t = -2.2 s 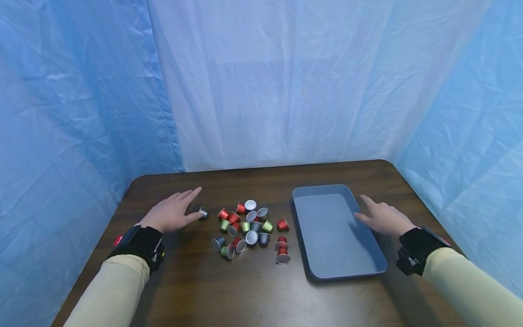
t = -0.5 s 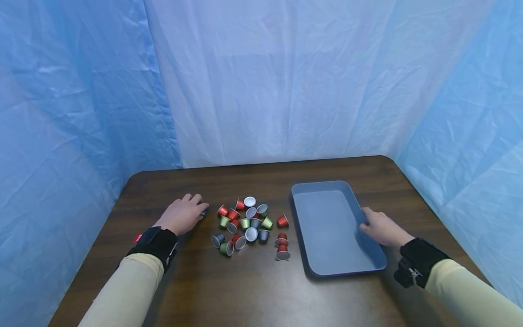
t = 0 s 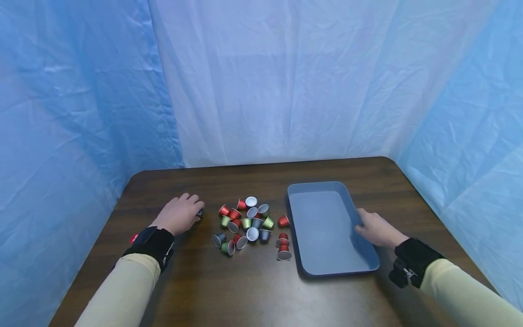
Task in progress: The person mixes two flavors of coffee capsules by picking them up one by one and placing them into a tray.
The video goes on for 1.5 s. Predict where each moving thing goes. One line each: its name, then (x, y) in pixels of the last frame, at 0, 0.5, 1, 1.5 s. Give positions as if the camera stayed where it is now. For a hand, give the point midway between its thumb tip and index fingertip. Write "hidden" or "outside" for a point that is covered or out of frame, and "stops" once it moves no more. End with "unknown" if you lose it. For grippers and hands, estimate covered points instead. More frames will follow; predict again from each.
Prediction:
blue-gray plastic tray: (331, 227) (324, 228) (319, 229) (315, 229)
dark gray coffee capsule: (200, 213) (199, 205) (207, 195) (232, 191)
left hand: (200, 214) (200, 207) (209, 198) (232, 193)
right hand: (354, 218) (346, 219) (342, 219) (339, 221)

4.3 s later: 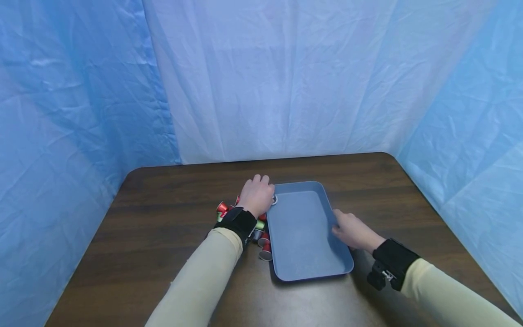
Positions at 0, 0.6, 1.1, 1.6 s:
left hand: (269, 196) (270, 196) (265, 191) (256, 199)

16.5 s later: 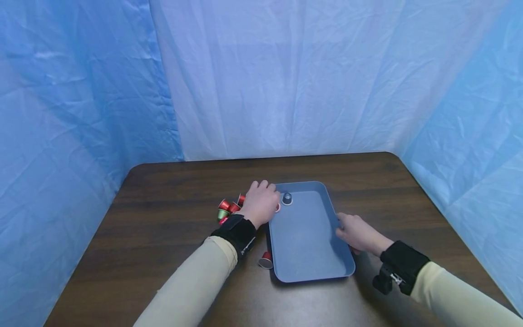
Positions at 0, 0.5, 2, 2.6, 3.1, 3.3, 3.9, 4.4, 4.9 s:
left hand: (273, 206) (275, 205) (264, 253) (267, 256) (267, 256) (265, 257) (261, 256) (259, 255) (258, 250)

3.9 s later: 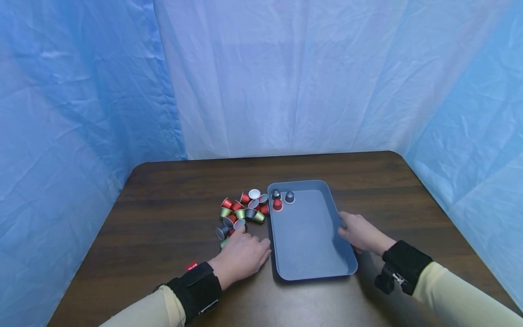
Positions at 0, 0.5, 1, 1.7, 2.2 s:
left hand: (264, 254) (262, 254) (261, 248) (264, 248) (269, 243)

